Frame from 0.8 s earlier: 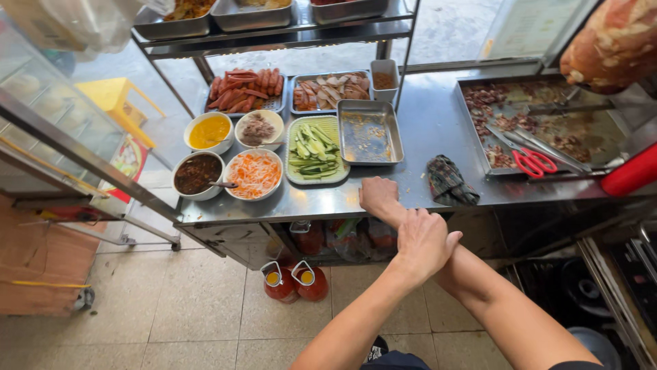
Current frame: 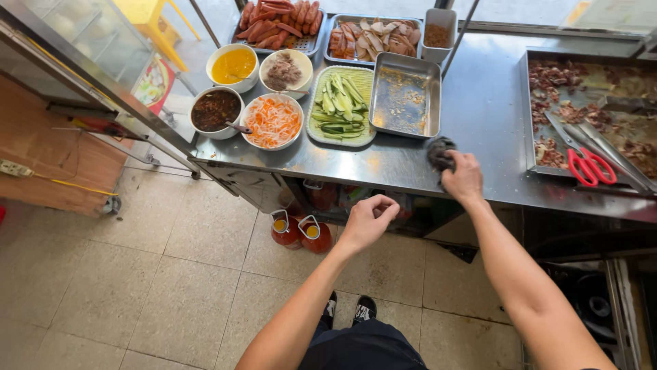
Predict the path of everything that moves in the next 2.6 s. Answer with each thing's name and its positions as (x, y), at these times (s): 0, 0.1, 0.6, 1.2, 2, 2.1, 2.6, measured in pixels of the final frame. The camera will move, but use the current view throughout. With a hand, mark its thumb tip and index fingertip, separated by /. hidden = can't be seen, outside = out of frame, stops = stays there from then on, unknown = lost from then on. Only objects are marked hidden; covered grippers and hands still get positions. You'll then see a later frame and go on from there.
dark checked cloth: (441, 155) (405, 160) (399, 167) (399, 167) (342, 192) (314, 195) (123, 226)
empty steel tray with crumbs: (406, 96) (406, 96) (409, 101) (415, 112) (401, 120) (401, 120) hidden
left hand: (399, 208)/(397, 207) (386, 211)/(385, 212) (356, 213)/(357, 215) (363, 217)/(363, 219) (316, 223)/(322, 225) (285, 222)/(296, 226) (40, 291)/(63, 297)
right hand: (446, 170)/(447, 153) (413, 174)/(413, 154) (422, 137)/(418, 142) (419, 147)/(414, 155) (343, 192)/(342, 194) (317, 196)/(313, 199) (107, 220)/(109, 228)

